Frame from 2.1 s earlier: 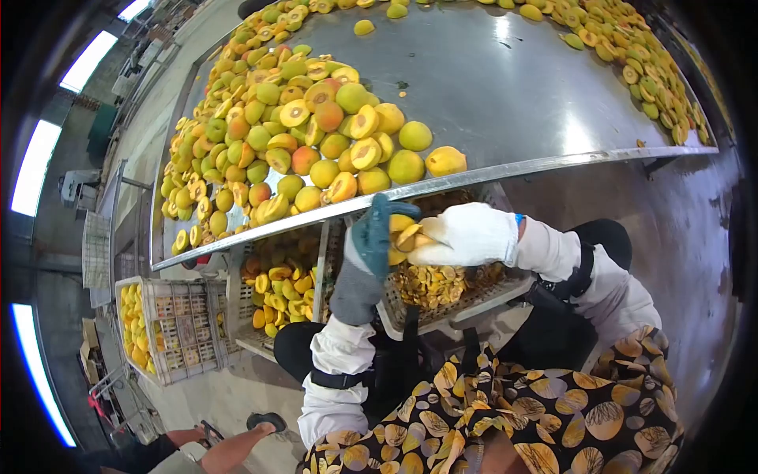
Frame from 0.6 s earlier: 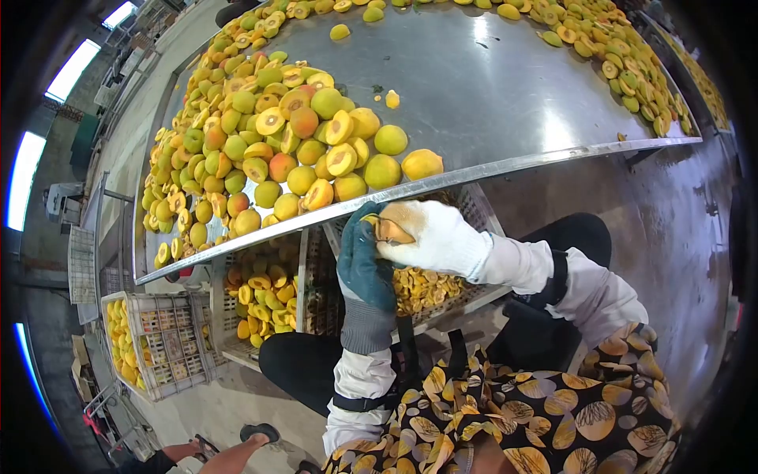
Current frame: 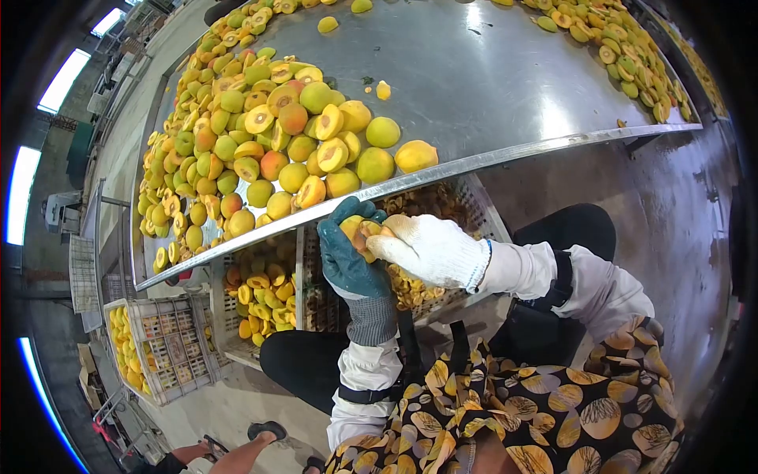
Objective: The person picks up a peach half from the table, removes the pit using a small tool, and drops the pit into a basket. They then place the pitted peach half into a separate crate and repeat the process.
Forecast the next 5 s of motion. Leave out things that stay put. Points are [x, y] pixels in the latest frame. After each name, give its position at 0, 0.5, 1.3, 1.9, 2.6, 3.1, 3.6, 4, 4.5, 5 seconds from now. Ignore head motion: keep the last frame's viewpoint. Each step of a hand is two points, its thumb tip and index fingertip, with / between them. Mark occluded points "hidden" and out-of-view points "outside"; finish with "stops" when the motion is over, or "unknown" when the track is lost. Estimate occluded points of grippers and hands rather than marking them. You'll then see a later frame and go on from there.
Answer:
small pitting tool: [380, 232] [381, 239] [407, 263] [394, 241] [393, 229] [377, 232] [402, 250] [390, 252] [406, 259] [388, 258]
peach half: [333, 154] [333, 154] [333, 154] [338, 221] [355, 235] [364, 230] [370, 222] [363, 227] hidden hidden
left hand: [331, 230]/[352, 206] [343, 221]/[367, 205] [267, 211]/[257, 213] [337, 205]/[345, 187] [329, 221]/[353, 210] [326, 223]/[362, 207] [342, 211]/[376, 202] [326, 216]/[373, 202] [230, 228]/[224, 242] [263, 205]/[239, 205]
right hand: [372, 249]/[390, 245] [375, 244]/[403, 278] [411, 280]/[430, 265] [395, 220]/[401, 271] [380, 247]/[402, 232] [368, 249]/[381, 251] [384, 226]/[403, 269] [382, 223]/[396, 267] [408, 277]/[431, 261] [383, 275]/[408, 262]

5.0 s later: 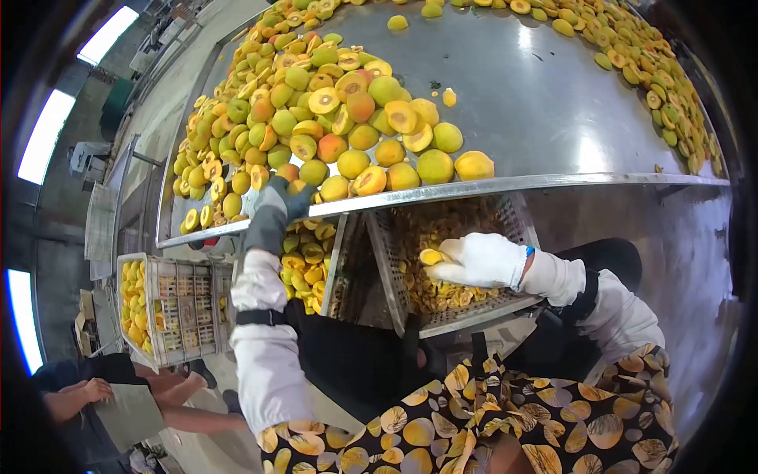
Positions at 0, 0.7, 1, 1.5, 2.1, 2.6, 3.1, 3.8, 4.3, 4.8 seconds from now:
small pitting tool: [438, 257] [462, 264] [444, 228] [469, 259] [467, 256] [447, 255] [444, 243] [458, 236] [464, 220] [458, 223]
peach half: [296, 190] [391, 226] [426, 226] [435, 215] [451, 223] hidden hidden hidden hidden hidden
peach half: [314, 173] [314, 173] [314, 173] [314, 173] [314, 173] [314, 173] [357, 160] [400, 207] [432, 214] [436, 211]
left hand: [316, 185]/[289, 181] [420, 224]/[392, 191] [425, 214]/[424, 194] [417, 210]/[429, 197] [429, 202]/[461, 212] [328, 173]/[309, 177] [373, 164]/[348, 147] [410, 210]/[385, 177] [442, 206]/[438, 193] [424, 209]/[437, 195]
right hand: [432, 273]/[454, 265] [436, 231]/[441, 275] [442, 240]/[455, 244] [445, 228]/[460, 273] [454, 228]/[456, 271] [445, 272]/[465, 259] [440, 258]/[451, 261] [454, 238]/[460, 273] [459, 234]/[458, 230] [453, 235]/[445, 253]

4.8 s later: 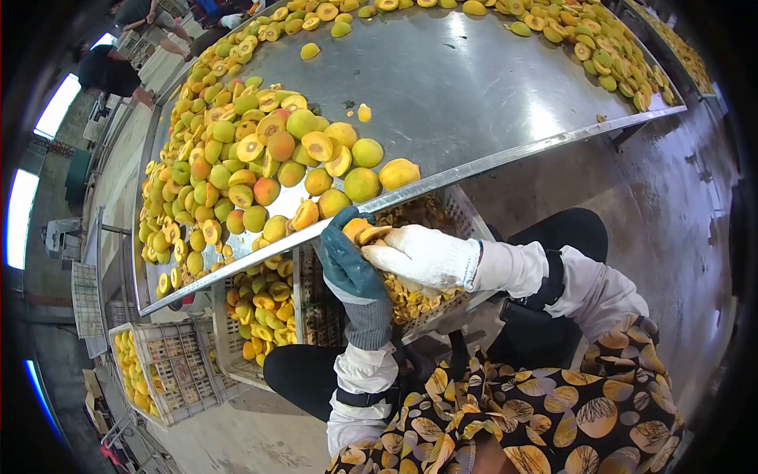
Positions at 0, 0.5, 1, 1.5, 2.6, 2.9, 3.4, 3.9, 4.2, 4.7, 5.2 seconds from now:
small pitting tool: [375, 238] [385, 243] [376, 254] [388, 267] [366, 246] [363, 247] [366, 243] [370, 238] [381, 238] [386, 220] [382, 235]
peach half: [356, 231] [363, 225] [365, 246] hidden hidden hidden hidden hidden hidden hidden hidden
peach half: [255, 218] [255, 218] [255, 218] [251, 214] [348, 244] [345, 242] [347, 234] [357, 229] [355, 240] [348, 236] [360, 236]
left hand: [331, 236]/[351, 217] [341, 228]/[357, 210] [345, 228]/[373, 232] [265, 210]/[242, 212] [330, 243]/[342, 223] [314, 248]/[342, 224] [315, 245]/[330, 212] [339, 233]/[347, 214] [317, 230]/[345, 210] [355, 236]/[327, 212] [326, 228]/[341, 200]
right hand: [368, 252]/[374, 269] [373, 237]/[395, 277] [367, 276]/[398, 293] [392, 286]/[407, 266] [358, 265]/[384, 250] [358, 266]/[379, 252] [359, 261]/[380, 247] [366, 253]/[379, 256] [374, 262]/[389, 241] [376, 242]/[391, 231] [377, 251]/[395, 234]

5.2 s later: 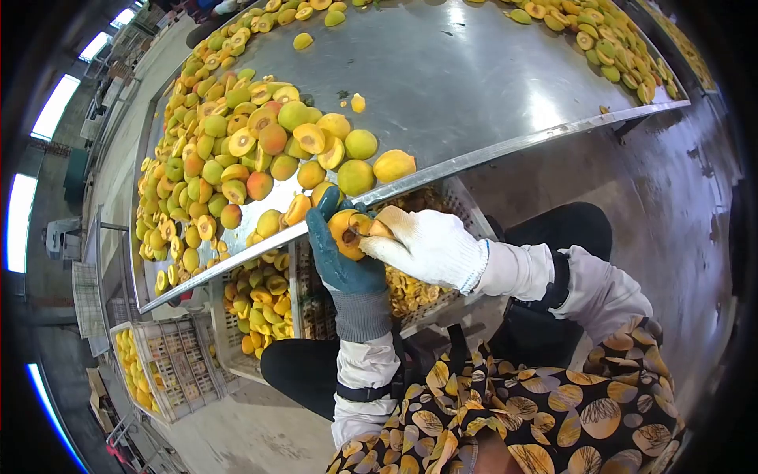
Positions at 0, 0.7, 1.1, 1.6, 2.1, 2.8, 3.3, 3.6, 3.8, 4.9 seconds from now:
small pitting tool: [374, 231] [366, 237] [369, 237] [390, 251] [359, 271] [379, 260] [360, 240] [356, 239] [359, 241] [366, 248]
peach half: [351, 233] [351, 230] [355, 226] [360, 222] [280, 263] hidden hidden hidden hidden hidden
peach half: [270, 224] [270, 224] [270, 224] [270, 224] [270, 224] [249, 215] [315, 245] [336, 245] [340, 245] [355, 239]
left hand: [315, 226]/[331, 195] [310, 227]/[345, 201] [315, 219]/[356, 203] [315, 205]/[371, 199] [237, 239]/[276, 231] [251, 204]/[246, 201] [292, 241]/[308, 214] [285, 240]/[330, 215] [293, 235]/[339, 213] [319, 226]/[353, 212]
right hand: [368, 249]/[388, 230] [367, 278]/[370, 254] [368, 244]/[390, 274] [373, 224]/[393, 263] [365, 290]/[377, 275] [380, 281]/[400, 263] [347, 262]/[361, 259] [356, 258]/[376, 249] [356, 257]/[374, 251] [364, 248]/[386, 281]

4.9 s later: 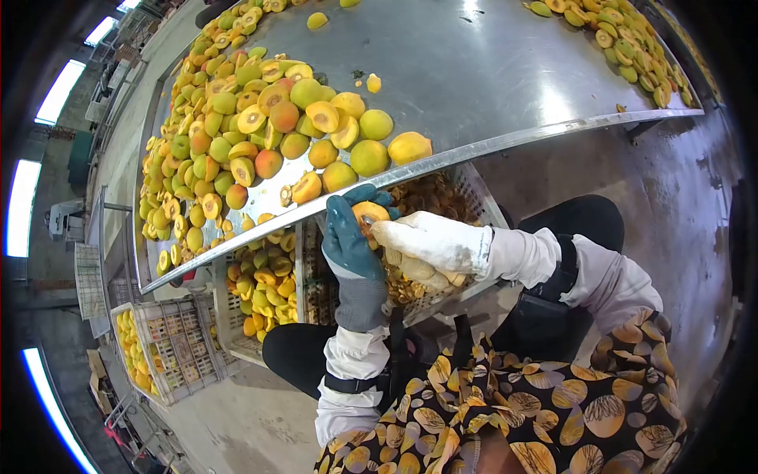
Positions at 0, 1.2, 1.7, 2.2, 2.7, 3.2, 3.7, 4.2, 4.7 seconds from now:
small pitting tool: [381, 230] [389, 238] [361, 233] [369, 229] [370, 234] [376, 232] [381, 261] [413, 253] [358, 224]
peach half: [307, 187] [310, 172] [342, 224] [352, 226] [357, 222] [374, 218] [299, 231] hidden hidden
red-blushed peach half: [269, 164] [269, 164] [269, 164] [269, 164] [269, 164] [269, 164] [269, 164] [271, 159] [322, 211]
left hand: [332, 205]/[368, 192] [330, 166]/[304, 174] [310, 209]/[337, 190] [328, 221]/[332, 203] [319, 213]/[356, 201] [330, 198]/[379, 194] [284, 216]/[282, 199] [290, 159]/[262, 153] [346, 208]/[316, 181]
right hand: [379, 230]/[400, 266] [385, 259]/[409, 248] [369, 246]/[382, 258] [364, 247]/[390, 235] [365, 241]/[384, 264] [380, 232]/[404, 267] [387, 282]/[397, 271] [412, 271]/[434, 253] [370, 237]/[385, 255]

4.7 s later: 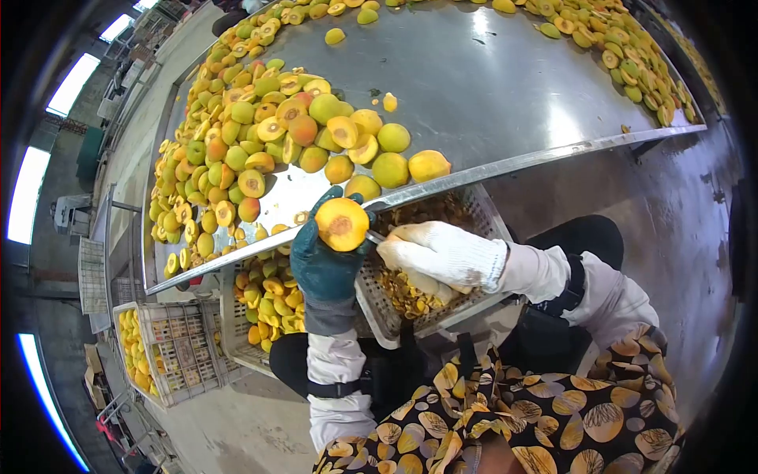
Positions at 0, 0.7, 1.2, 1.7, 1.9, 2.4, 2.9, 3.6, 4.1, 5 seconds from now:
small pitting tool: [377, 238] [389, 239] [384, 248] [422, 264] [421, 267] [386, 227] [395, 232] [391, 246] [423, 268] [412, 206]
red-blushed peach half: [341, 224] [378, 225] [384, 235] hidden hidden hidden hidden hidden hidden hidden
peach half: [224, 213] [224, 213] [224, 213] [240, 204] [246, 200] [349, 219] [383, 224] [381, 230] hidden hidden
green peach half: hidden hidden hidden hidden hidden [288, 192] [288, 192] [288, 192] [288, 192] [395, 193]
left hand: [365, 223]/[337, 195] [354, 225]/[368, 203] [346, 218]/[387, 211] [221, 204]/[206, 214] [262, 192]/[247, 201] [327, 206]/[346, 186] [336, 215]/[375, 195] [346, 214]/[397, 210] [272, 201]/[250, 197] [359, 188]/[373, 164]
right hand: [389, 251]/[400, 269] [387, 248]/[398, 267] [392, 257]/[420, 284] [421, 282]/[442, 267] [420, 283]/[440, 267] [391, 244]/[401, 244] [390, 259]/[406, 247] [398, 246]/[426, 276] [426, 282]/[447, 272] [409, 232]/[417, 220]

